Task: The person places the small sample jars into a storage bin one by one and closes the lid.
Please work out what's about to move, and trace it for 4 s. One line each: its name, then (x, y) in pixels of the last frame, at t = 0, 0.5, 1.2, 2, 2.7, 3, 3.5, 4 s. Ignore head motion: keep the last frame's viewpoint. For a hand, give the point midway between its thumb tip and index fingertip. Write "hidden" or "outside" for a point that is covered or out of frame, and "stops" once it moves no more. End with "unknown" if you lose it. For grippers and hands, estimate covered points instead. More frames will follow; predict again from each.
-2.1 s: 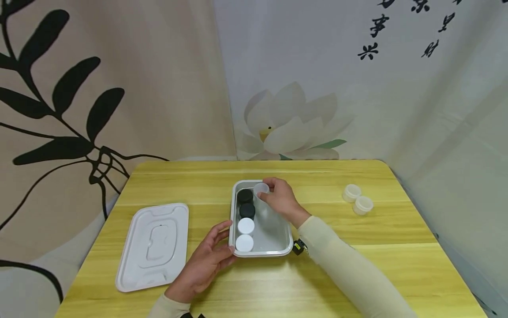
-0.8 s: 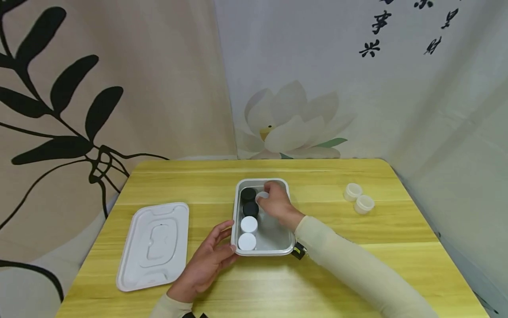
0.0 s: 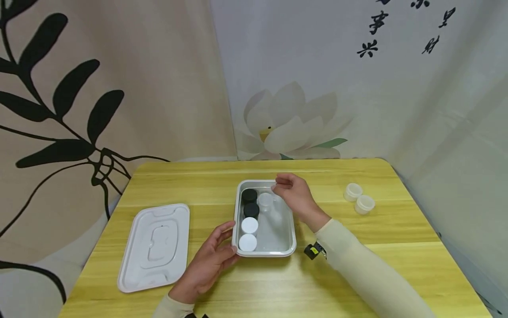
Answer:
small clear plastic jar: (364, 205) (364, 205) (364, 205) (364, 204) (370, 195) (356, 186) (319, 180) (281, 193)
right hand: (270, 181) (313, 175) (365, 180) (362, 200) (366, 192) (352, 185) (315, 179) (279, 192)

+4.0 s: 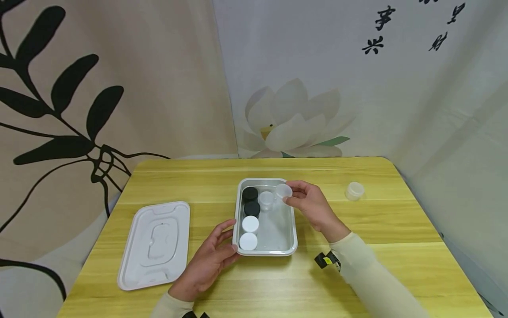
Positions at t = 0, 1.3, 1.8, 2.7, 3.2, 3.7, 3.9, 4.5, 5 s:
small clear plastic jar: (283, 193) (263, 206) (262, 209) (262, 214) stops
right hand: (280, 191) (261, 204) (260, 207) (261, 202) (281, 187) (318, 176) (335, 175) (362, 184) (352, 186)

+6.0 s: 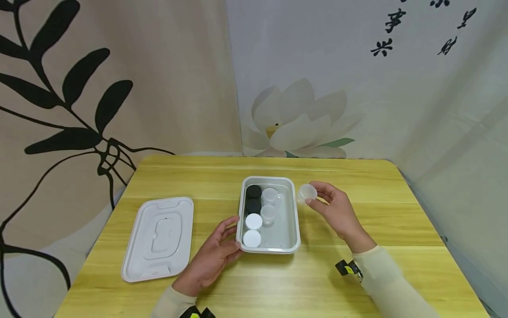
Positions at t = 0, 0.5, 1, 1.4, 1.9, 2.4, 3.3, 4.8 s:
small clear plastic jar: (307, 194) (281, 206) (269, 217) (268, 225) (267, 228) (267, 230) stops
left hand: (235, 229) (235, 230) (234, 230) (234, 229) (235, 230) (235, 230) (235, 230) (109, 260)
right hand: (303, 193) (278, 204) (265, 217) (263, 223) (264, 228) (266, 229) (263, 219) (195, 253)

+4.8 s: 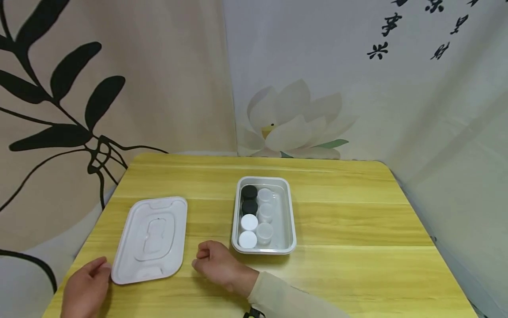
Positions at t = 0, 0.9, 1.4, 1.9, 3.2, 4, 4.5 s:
white plastic bin lid: (154, 238) (155, 239) (154, 231) (199, 199) (269, 180) (265, 212) (265, 212)
left hand: (99, 262) (110, 268) (107, 260) (155, 216) (227, 181) (231, 210) (231, 212)
right hand: (190, 254) (178, 258) (177, 242) (232, 179) (300, 187) (289, 222) (284, 229)

